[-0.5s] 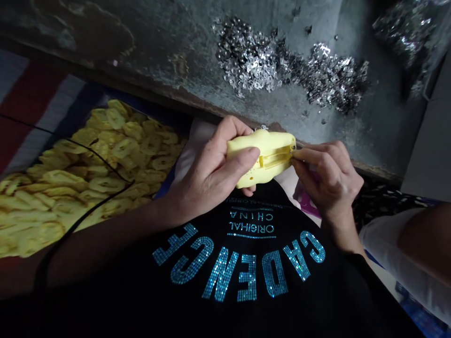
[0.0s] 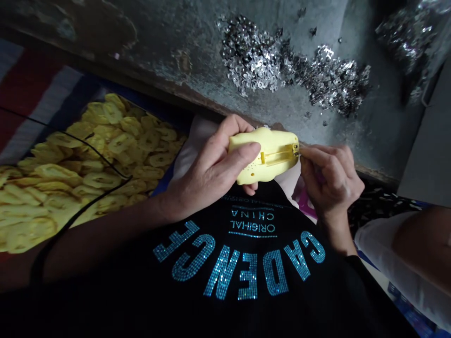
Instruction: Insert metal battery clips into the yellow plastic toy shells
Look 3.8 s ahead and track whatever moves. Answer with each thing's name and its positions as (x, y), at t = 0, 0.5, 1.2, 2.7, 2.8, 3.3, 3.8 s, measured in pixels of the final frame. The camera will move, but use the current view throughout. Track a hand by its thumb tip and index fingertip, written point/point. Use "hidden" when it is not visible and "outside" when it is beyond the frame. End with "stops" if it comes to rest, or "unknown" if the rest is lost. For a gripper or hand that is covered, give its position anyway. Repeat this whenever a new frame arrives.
yellow plastic toy shell: hidden (267, 155) (298, 198) (256, 128) (254, 128) (268, 143) (268, 144)
small metal battery clip: (297, 153) (292, 153) hidden (276, 124) (274, 126) (285, 147) (285, 148)
small metal battery clip: hidden hidden hidden (337, 124) (337, 124) (329, 124) (322, 137)
right hand: (303, 162)/(295, 150) (294, 158)/(297, 138) (305, 177)/(322, 154) (330, 132)/(327, 129) (326, 129)/(324, 126) (323, 133)/(320, 130) (319, 143)/(316, 143)

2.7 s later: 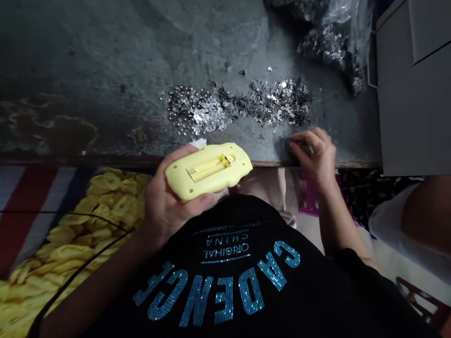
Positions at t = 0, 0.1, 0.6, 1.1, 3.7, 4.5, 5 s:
yellow plastic toy shell: (209, 171) (208, 170) (224, 179) (222, 181) (222, 201) (266, 200) (246, 184)
small metal battery clip: (227, 161) (227, 161) (242, 176) (240, 178) hidden hidden hidden
small metal battery clip: (289, 140) (289, 140) (281, 140) (280, 153) (182, 229) hidden hidden
left hand: (215, 201)/(196, 149) (216, 202)/(200, 149) (224, 204)/(212, 161) (222, 209)/(209, 165) (240, 231)/(213, 192) (268, 258)/(260, 176) (241, 241)/(241, 180)
right hand: (290, 143)/(287, 141) (288, 141)/(286, 138) (286, 145)/(283, 143) (286, 155)/(284, 155) (247, 193)/(242, 178) (268, 190)/(273, 158) (250, 183)/(251, 146)

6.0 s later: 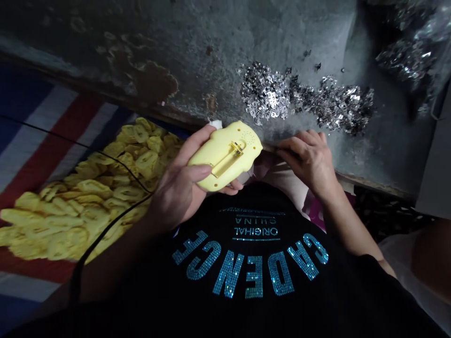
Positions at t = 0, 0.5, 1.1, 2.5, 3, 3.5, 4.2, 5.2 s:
yellow plastic toy shell: (225, 157) (238, 167) (263, 182) (261, 179) (261, 179) (264, 180) (273, 186) (309, 199)
small metal battery clip: (276, 148) (282, 156) (285, 171) (274, 173) (273, 172) (274, 172) (284, 181) hidden
left hand: (211, 168)/(220, 126) (226, 177)/(231, 135) (260, 196)/(263, 148) (266, 192)/(268, 147) (264, 193)/(266, 145) (259, 187)/(266, 148) (276, 202)/(276, 152) (301, 247)/(318, 201)
right hand: (279, 149)/(277, 151) (282, 157)/(283, 162) (286, 172)/(287, 176) (276, 171)/(282, 177) (271, 172)/(279, 175) (284, 179)/(273, 173) (283, 186)/(285, 155) (314, 193)/(341, 158)

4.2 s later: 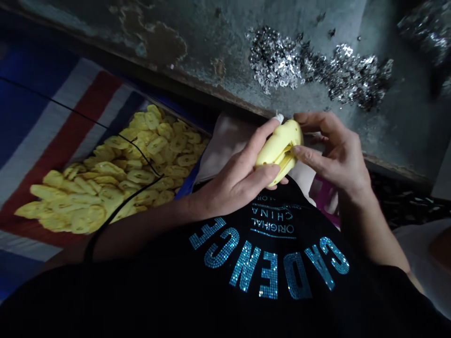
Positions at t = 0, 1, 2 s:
yellow plastic toy shell: (280, 152) (318, 159) hidden
left hand: (283, 163)/(284, 117) (308, 210)/(327, 158) (169, 145)/(167, 131)
right hand: (291, 153)/(293, 121) (323, 156)/(355, 112) outside

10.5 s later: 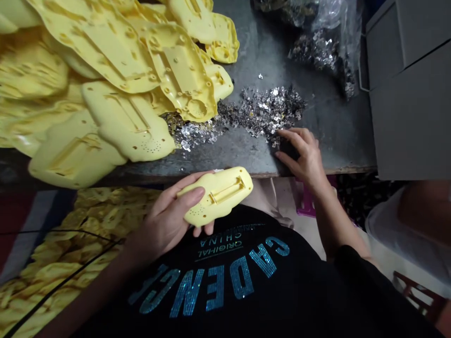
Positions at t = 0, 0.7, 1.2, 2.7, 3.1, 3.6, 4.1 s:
yellow plastic toy shell: (215, 195) (219, 194) (215, 196) (213, 204) (214, 206) (213, 205) (214, 211)
small metal battery clip: (276, 145) (266, 149) (268, 160) (237, 183) (238, 183) (242, 183) (243, 190)
left hand: (212, 186)/(218, 174) (215, 186)/(222, 172) (209, 188)/(217, 176) (207, 199)/(217, 180) (208, 202)/(219, 184) (203, 200)/(215, 180) (205, 213)/(214, 186)
right hand: (279, 149)/(279, 131) (266, 150)/(270, 152) (269, 163)/(269, 162) (248, 185)/(236, 192) (249, 187)/(237, 189) (256, 188)/(237, 189) (255, 192)/(247, 195)

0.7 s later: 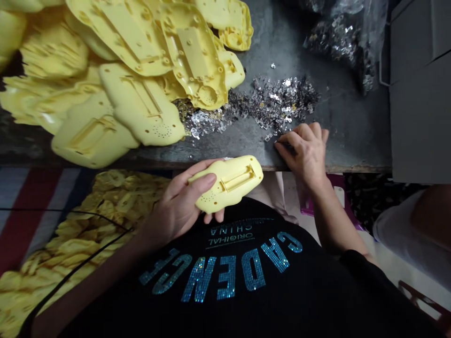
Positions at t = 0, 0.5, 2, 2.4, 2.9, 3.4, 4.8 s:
yellow plastic toy shell: (225, 183) (221, 185) (219, 192) (220, 193) (219, 193) (220, 198) (230, 199)
small metal battery clip: (275, 142) (276, 153) (244, 172) (245, 172) (249, 173) (249, 179) (258, 181)
left hand: (222, 174)/(229, 162) (216, 175)/(224, 165) (213, 186)/(224, 169) (214, 188)/(225, 173) (210, 186)/(222, 168) (211, 199)/(221, 174) (220, 201)/(228, 176)
right hand: (275, 143)/(279, 145) (276, 156)/(277, 155) (255, 176)/(243, 181) (256, 177)/(243, 178) (262, 180)/(244, 178) (262, 182)/(254, 185) (269, 185)/(258, 187)

